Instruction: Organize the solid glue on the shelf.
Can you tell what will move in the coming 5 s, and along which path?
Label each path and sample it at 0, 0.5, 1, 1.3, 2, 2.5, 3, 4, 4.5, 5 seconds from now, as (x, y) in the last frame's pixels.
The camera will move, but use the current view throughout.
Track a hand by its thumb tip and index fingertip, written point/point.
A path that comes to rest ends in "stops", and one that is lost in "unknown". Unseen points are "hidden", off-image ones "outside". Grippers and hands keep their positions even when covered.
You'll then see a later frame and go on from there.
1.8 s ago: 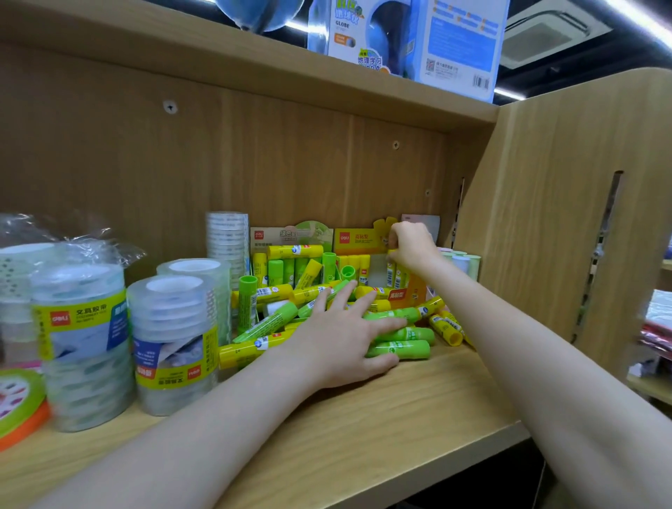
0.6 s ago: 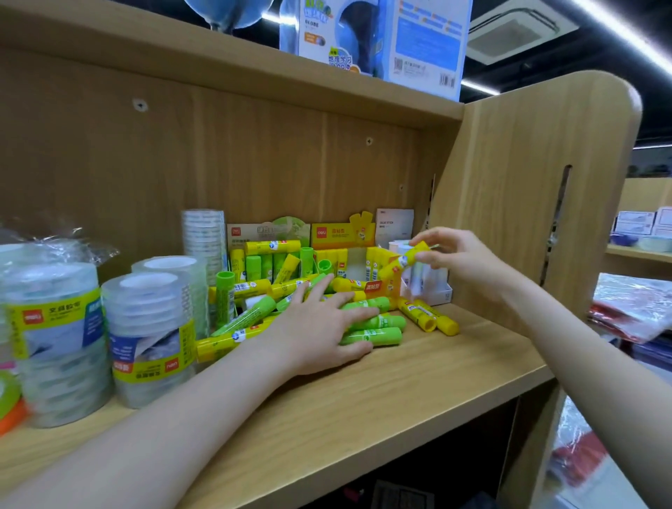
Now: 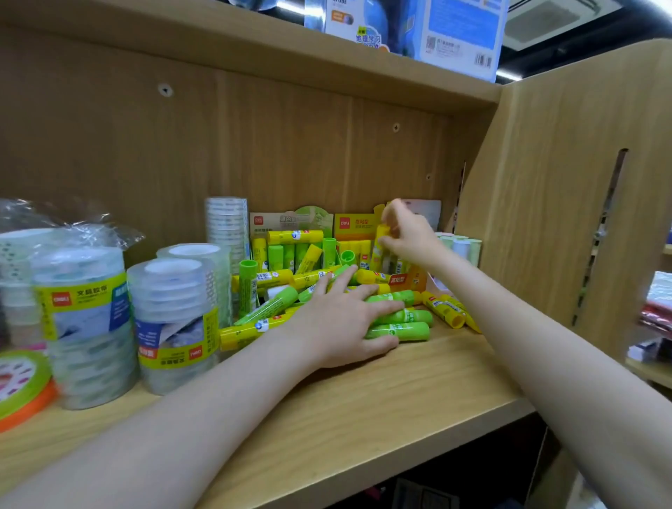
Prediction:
yellow glue stick: (379, 247) (406, 222) (389, 242) (387, 255) (398, 257) (398, 257) hidden hidden hidden hidden
yellow glue stick: (443, 311) (443, 311) (443, 311) (443, 311) (443, 311) (447, 259) (387, 252) (385, 255) stops
yellow glue stick: (464, 315) (464, 315) (464, 315) (464, 315) (464, 315) (464, 315) (464, 315) (464, 315) (464, 315) (456, 282)
right hand: (384, 236)/(384, 223) (397, 234)/(407, 216) (384, 243)/(390, 213) (386, 238)/(385, 229) (427, 268)/(426, 266) (437, 259)/(434, 233) (385, 246)/(389, 231) (395, 238)/(398, 239) (396, 238)/(395, 239) (449, 282)/(439, 252)

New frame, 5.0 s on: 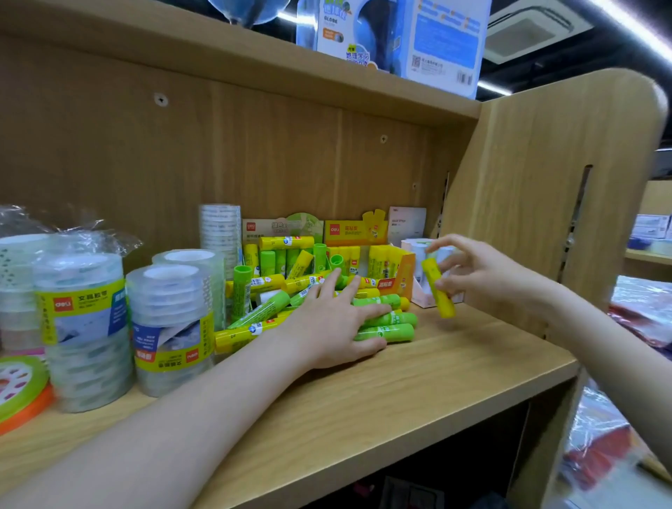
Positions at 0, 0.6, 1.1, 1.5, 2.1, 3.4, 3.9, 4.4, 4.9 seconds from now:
yellow glue stick: (438, 287) (410, 229) (398, 242) (390, 265) hidden hidden hidden hidden hidden
green glue stick: hidden hidden hidden hidden hidden (345, 283) (388, 235) (407, 277) (426, 318)
yellow glue stick: hidden hidden hidden hidden hidden (398, 303) (398, 303) (394, 308) (391, 232)
right hand: (433, 286)/(424, 258) (403, 222)/(416, 215) (395, 237)/(410, 214) (384, 255)/(394, 247) (360, 277)/(353, 269) (363, 275)/(347, 268) (389, 224)/(389, 210) (405, 302)/(391, 291) (400, 225)/(405, 211)

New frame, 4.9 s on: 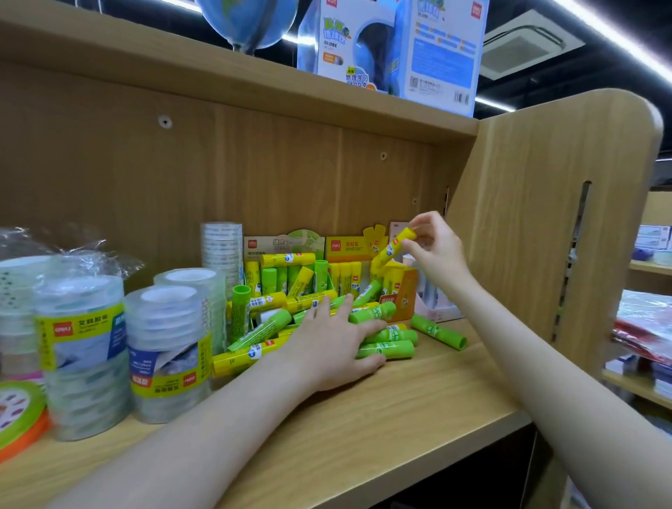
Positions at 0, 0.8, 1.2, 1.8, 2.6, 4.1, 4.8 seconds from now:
yellow glue stick: (393, 249) (367, 273) (368, 274) hidden hidden hidden hidden
green glue stick: (368, 294) (368, 294) (368, 294) (366, 293) (419, 323) (412, 329) (412, 329)
yellow glue stick: hidden hidden hidden hidden hidden (396, 256) (389, 276)
left hand: (387, 354)/(392, 313) (387, 353)/(390, 314) (386, 354)/(390, 315) (387, 355)/(390, 315) (386, 354)/(382, 315) (383, 345)/(371, 316) (383, 342)/(358, 303)
right hand: (401, 242)/(406, 227) (366, 262)/(369, 255) (373, 256)/(366, 258) (373, 283)/(352, 285) (430, 315)/(429, 312) (380, 258)/(384, 245) (367, 269)/(371, 258)

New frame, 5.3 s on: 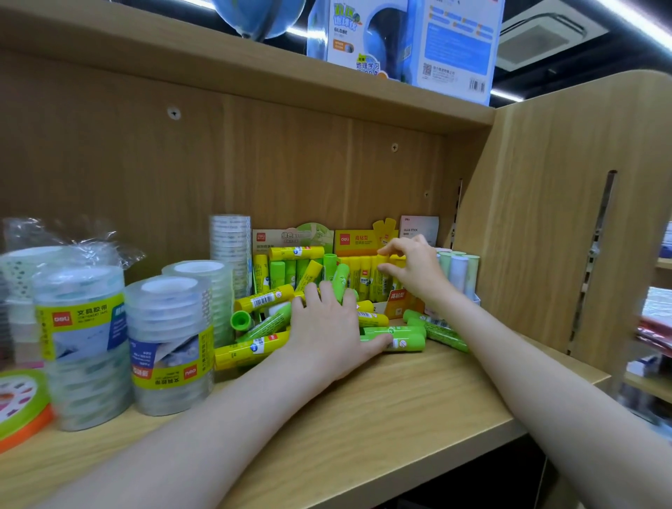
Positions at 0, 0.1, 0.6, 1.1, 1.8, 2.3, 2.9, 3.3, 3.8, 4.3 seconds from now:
yellow glue stick: (362, 306) (362, 306) (362, 306) (360, 307) (393, 278) (395, 274) hidden hidden hidden hidden
yellow glue stick: (372, 319) (372, 319) (372, 319) (372, 319) (372, 319) (372, 319) (372, 317) (396, 254) (406, 269) hidden
left hand: (390, 332)/(348, 284) (389, 330)/(348, 283) (390, 333)/(336, 269) (388, 332)/(340, 270) (389, 333)/(340, 272) (390, 332)/(340, 271) (389, 333)/(339, 272) (390, 334)/(339, 271) (390, 332)/(339, 271) (388, 328)/(322, 270)
right hand: (374, 262)/(377, 251) (373, 264)/(375, 253) (377, 265)/(377, 252) (365, 311)/(357, 303) (385, 262)/(389, 260) (386, 260)/(390, 259) (369, 301)/(364, 298) (401, 257)/(412, 254) (390, 267)/(398, 262) (325, 247)/(317, 235)

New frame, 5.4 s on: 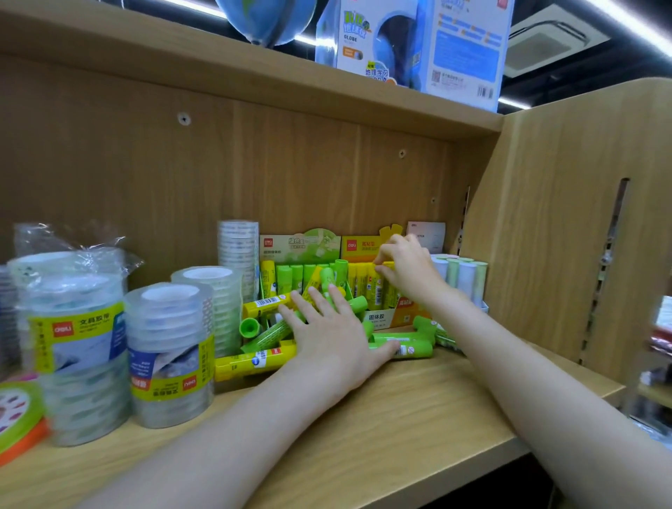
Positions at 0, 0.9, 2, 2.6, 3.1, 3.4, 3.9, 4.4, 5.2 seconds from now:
yellow glue stick: hidden (346, 273) (365, 284) stops
yellow glue stick: (314, 280) (314, 280) (314, 280) (331, 261) (398, 237) (398, 241) (390, 269) (404, 251) (390, 274)
right hand: (374, 263)/(377, 264) (360, 268)/(356, 262) (352, 251)/(347, 241) (344, 250)/(347, 244) (398, 242)/(403, 240) (395, 245)/(395, 207) (389, 254)/(388, 230) (397, 237)/(416, 234) (374, 270)/(395, 249)

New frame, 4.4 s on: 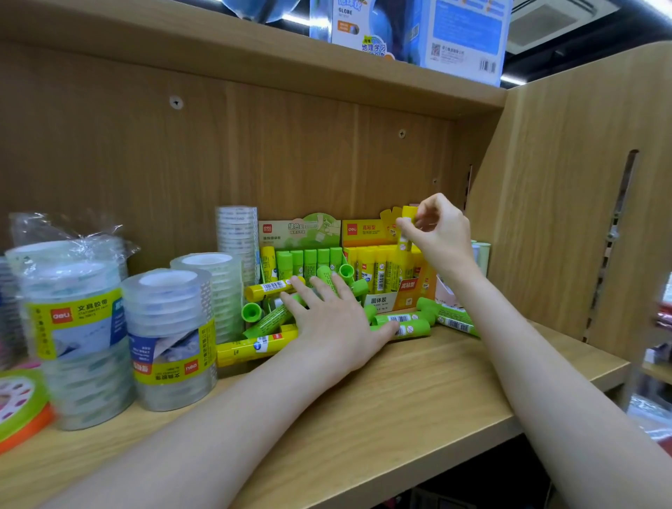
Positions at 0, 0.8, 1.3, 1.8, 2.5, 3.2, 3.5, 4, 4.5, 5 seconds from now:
yellow glue stick: (405, 233) (391, 256) (392, 272) (385, 271) hidden hidden hidden hidden hidden hidden
green glue stick: (345, 274) (345, 274) (345, 274) (345, 274) (362, 230) (344, 260) (336, 266) stops
left hand: (396, 318)/(332, 266) (396, 317)/(332, 266) (396, 318)/(332, 267) (395, 318)/(331, 268) (387, 325)/(332, 298) (365, 344)/(324, 282) (366, 343)/(321, 292) (366, 343)/(319, 297) stops
right hand: (398, 218)/(417, 215) (375, 253)/(396, 232) (382, 254)/(392, 249) (383, 250)/(387, 247) (358, 227)/(352, 219) (339, 252)/(350, 239) (335, 245)/(339, 247) (344, 245)/(342, 248) (331, 263)/(335, 248) (349, 252)/(344, 231)

